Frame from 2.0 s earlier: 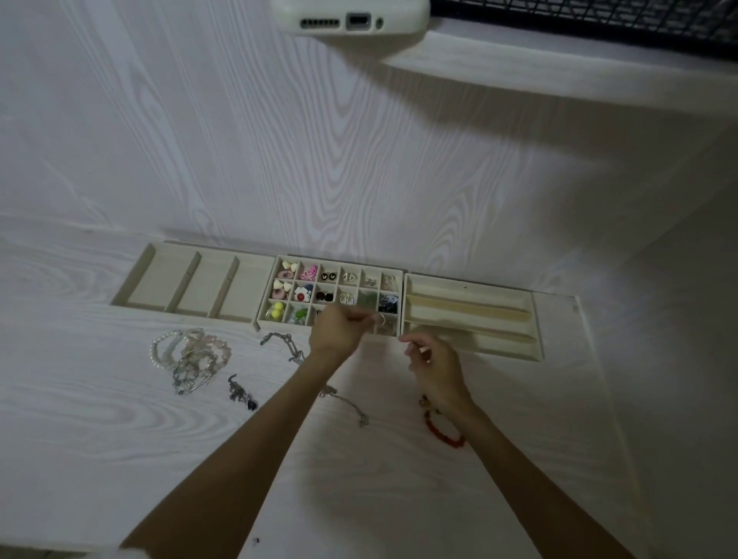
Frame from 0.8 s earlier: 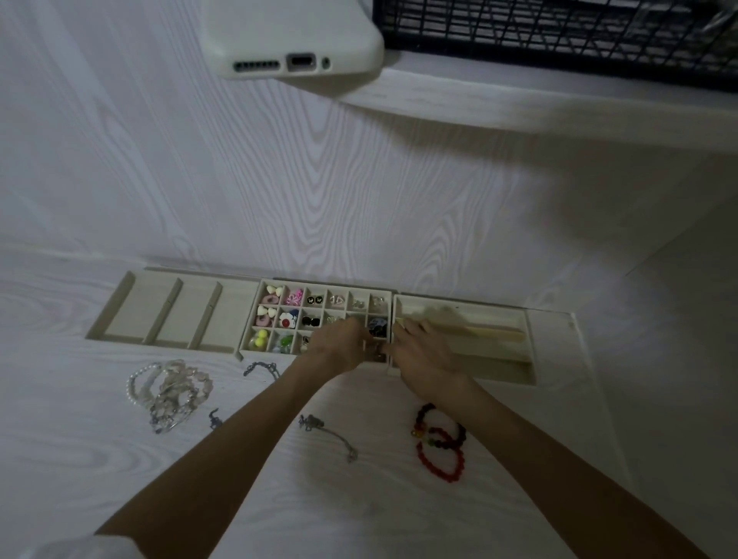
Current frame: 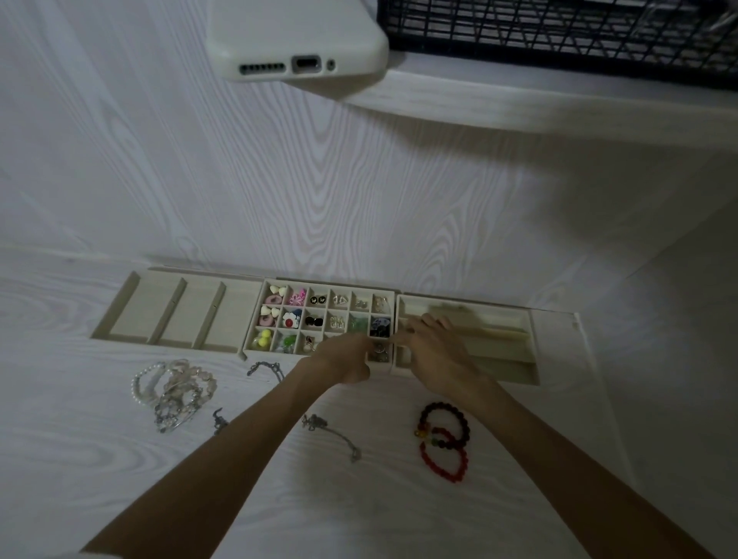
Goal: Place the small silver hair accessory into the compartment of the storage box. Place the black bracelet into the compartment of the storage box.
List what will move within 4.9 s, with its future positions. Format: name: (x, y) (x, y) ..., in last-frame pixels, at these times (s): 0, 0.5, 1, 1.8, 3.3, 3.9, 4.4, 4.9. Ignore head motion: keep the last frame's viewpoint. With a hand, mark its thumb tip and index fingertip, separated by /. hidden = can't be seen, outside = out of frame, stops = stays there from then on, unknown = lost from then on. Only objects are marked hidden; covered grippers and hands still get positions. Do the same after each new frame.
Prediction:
black bead bracelet: (443, 425) (443, 425) (443, 425) (443, 425) (443, 425) (443, 425) (441, 428) (409, 454)
left hand: (359, 367)/(373, 346) (355, 370)/(380, 346) (358, 377)/(383, 347) (369, 384)/(384, 351) (361, 368)/(368, 361) (338, 373)/(346, 360) (344, 462)/(357, 427) (392, 448)/(374, 394)
right hand: (412, 349)/(383, 326) (412, 354)/(383, 333) (398, 340)/(374, 337) (403, 342)/(375, 330) (405, 340)/(384, 337) (444, 386)/(422, 387) (448, 430)/(452, 414) (402, 445)/(403, 439)

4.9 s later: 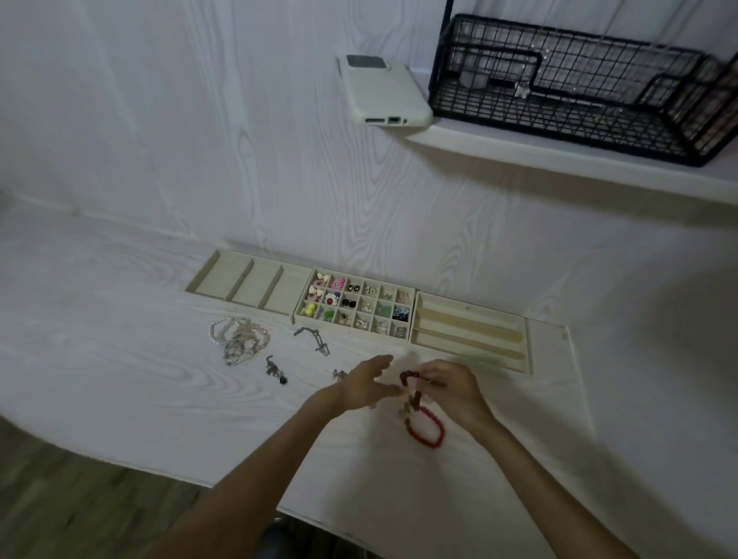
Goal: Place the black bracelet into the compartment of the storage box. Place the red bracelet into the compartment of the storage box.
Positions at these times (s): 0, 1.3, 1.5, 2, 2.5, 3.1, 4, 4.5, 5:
black bead bracelet: (416, 388) (231, 264) stops
red bead bracelet: (424, 426) (424, 426) (424, 426) (424, 426) (424, 426) (424, 426) (424, 426) (424, 429) (360, 374)
left hand: (404, 387)/(393, 354) (211, 259)/(219, 259) (214, 264)/(216, 267) (206, 260)/(220, 260) (199, 282)/(208, 270) (201, 273)/(205, 262) (351, 362)/(363, 364) (400, 435)/(422, 428) (346, 373)/(356, 348)
right hand: (412, 384)/(413, 377) (233, 256)/(236, 260) (240, 267)/(242, 266) (239, 267)/(241, 264) (229, 277)/(228, 279) (234, 272)/(235, 278) (422, 377)/(412, 366) (434, 422)/(439, 421) (362, 360)/(358, 358)

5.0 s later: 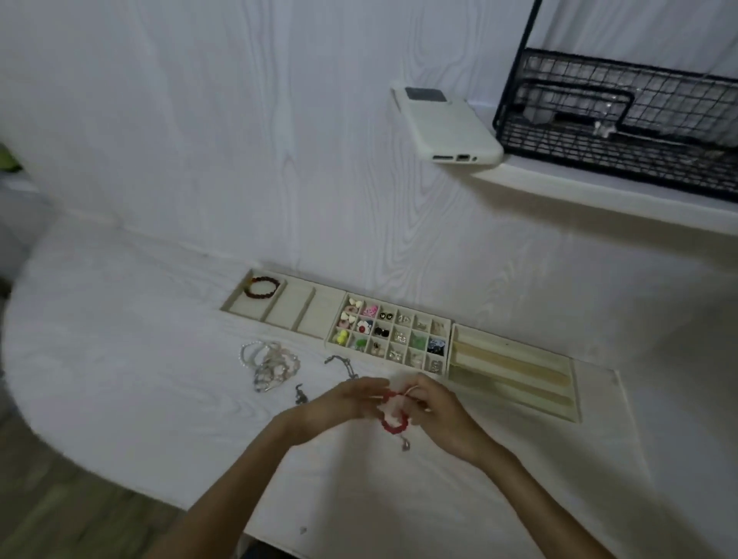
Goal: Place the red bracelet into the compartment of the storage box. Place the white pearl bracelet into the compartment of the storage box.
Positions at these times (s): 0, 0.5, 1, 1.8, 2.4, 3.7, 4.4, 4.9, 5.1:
red bead bracelet: (394, 413) (244, 300) (238, 300) (242, 304) (240, 303) (232, 295) stops
white pearl bracelet: (254, 355) (254, 355) (254, 355) (254, 355) (254, 355) (233, 341) (262, 270) (284, 284) (286, 287)
left hand: (383, 413)/(392, 384) (240, 311)/(243, 314) (229, 303)/(233, 295) (216, 321)/(228, 324) (220, 315)/(220, 321) (233, 335)/(231, 337) (251, 265)/(251, 265) (280, 275)/(287, 277) (275, 291)/(282, 288)
right hand: (399, 399)/(395, 397) (260, 289)/(256, 286) (255, 304)/(256, 303) (273, 329)/(258, 317) (272, 336)/(254, 331) (267, 376)/(271, 376) (276, 273)/(280, 266) (299, 285)/(297, 285) (302, 291)/(303, 288)

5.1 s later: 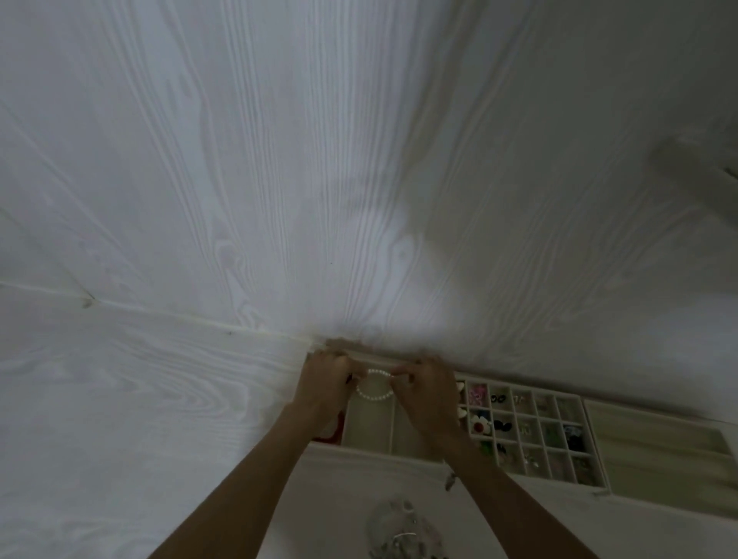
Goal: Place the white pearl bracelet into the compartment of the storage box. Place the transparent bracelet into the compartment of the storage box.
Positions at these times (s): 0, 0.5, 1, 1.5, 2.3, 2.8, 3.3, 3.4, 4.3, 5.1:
transparent bead bracelet: (393, 522) (393, 522) (393, 522) (393, 522) (393, 520) (407, 524) (404, 475) (397, 459) (371, 427) (371, 431)
left hand: (356, 388)/(365, 382) (353, 418)/(354, 412) (351, 408)/(360, 388) (345, 430)/(352, 421) (381, 518)/(385, 496) (379, 516)/(389, 514) (396, 496)/(406, 507) (383, 475)/(394, 487) (353, 445)/(342, 426) (345, 442)/(350, 444)
right hand: (391, 381)/(390, 376) (411, 400)/(390, 381) (400, 397)/(381, 376) (393, 425)/(388, 411) (405, 506)/(408, 496) (418, 510)/(407, 504) (428, 458)/(420, 449) (417, 442)/(414, 432) (382, 413)/(380, 404) (404, 418)/(391, 409)

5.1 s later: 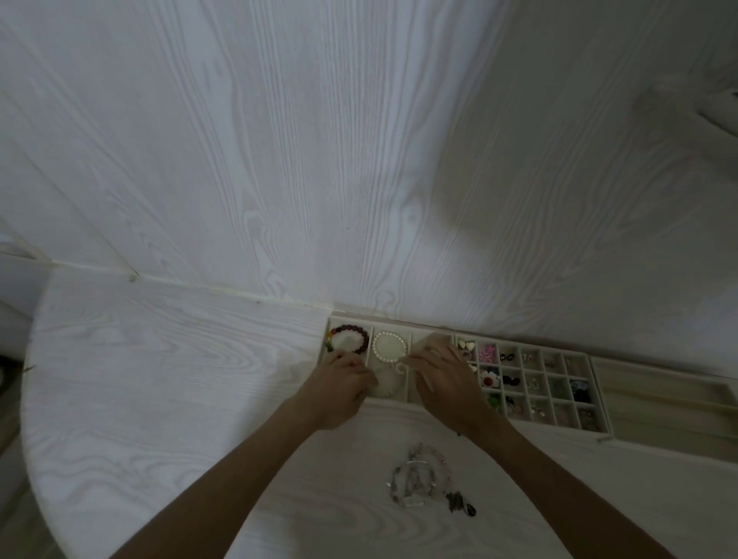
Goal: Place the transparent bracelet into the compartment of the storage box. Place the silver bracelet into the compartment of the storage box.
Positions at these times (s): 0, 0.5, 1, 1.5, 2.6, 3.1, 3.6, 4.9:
silver bracelet: (412, 483) (412, 483) (412, 483) (412, 483) (420, 456) (439, 368) (435, 356) (429, 359)
left hand: (364, 390)/(369, 394) (365, 393)/(353, 401) (367, 398)/(365, 407) (372, 393)/(384, 387) (417, 452)/(424, 447) (416, 354)/(431, 363) (411, 351)/(423, 349) (388, 394)/(401, 380)
right hand: (417, 371)/(405, 364) (429, 411)/(404, 399) (426, 401)/(395, 385) (428, 384)/(403, 365) (440, 457)/(442, 460) (456, 358)/(453, 362) (449, 351)/(446, 351) (453, 379)/(439, 363)

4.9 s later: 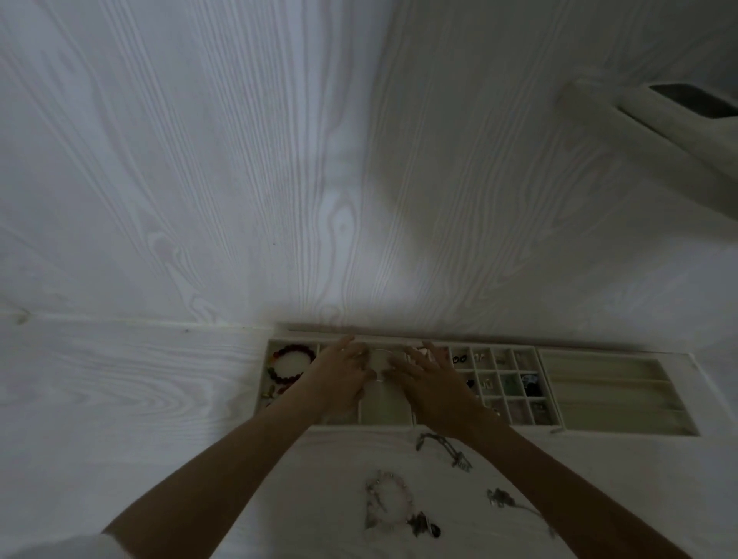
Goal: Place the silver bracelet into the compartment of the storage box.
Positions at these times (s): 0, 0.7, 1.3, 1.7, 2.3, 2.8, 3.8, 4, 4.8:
pale pink bead bracelet: (389, 499) (389, 499) (372, 495) (397, 404) (390, 408) (386, 406) (385, 408) (384, 404) (386, 402)
left hand: (340, 416)/(353, 398) (355, 416)/(367, 410) (373, 527)/(384, 455) (396, 392)/(405, 391) (378, 399)/(382, 392) (340, 418)/(364, 402) (351, 426)/(360, 416) (358, 446)/(363, 433) (428, 472)/(433, 432)
right hand: (408, 391)/(392, 374) (419, 437)/(405, 427) (386, 478)/(390, 477) (412, 388)/(411, 386) (395, 401)/(397, 401) (398, 390)/(401, 391) (428, 407)/(421, 402) (406, 433)/(401, 421) (555, 458)/(529, 458)

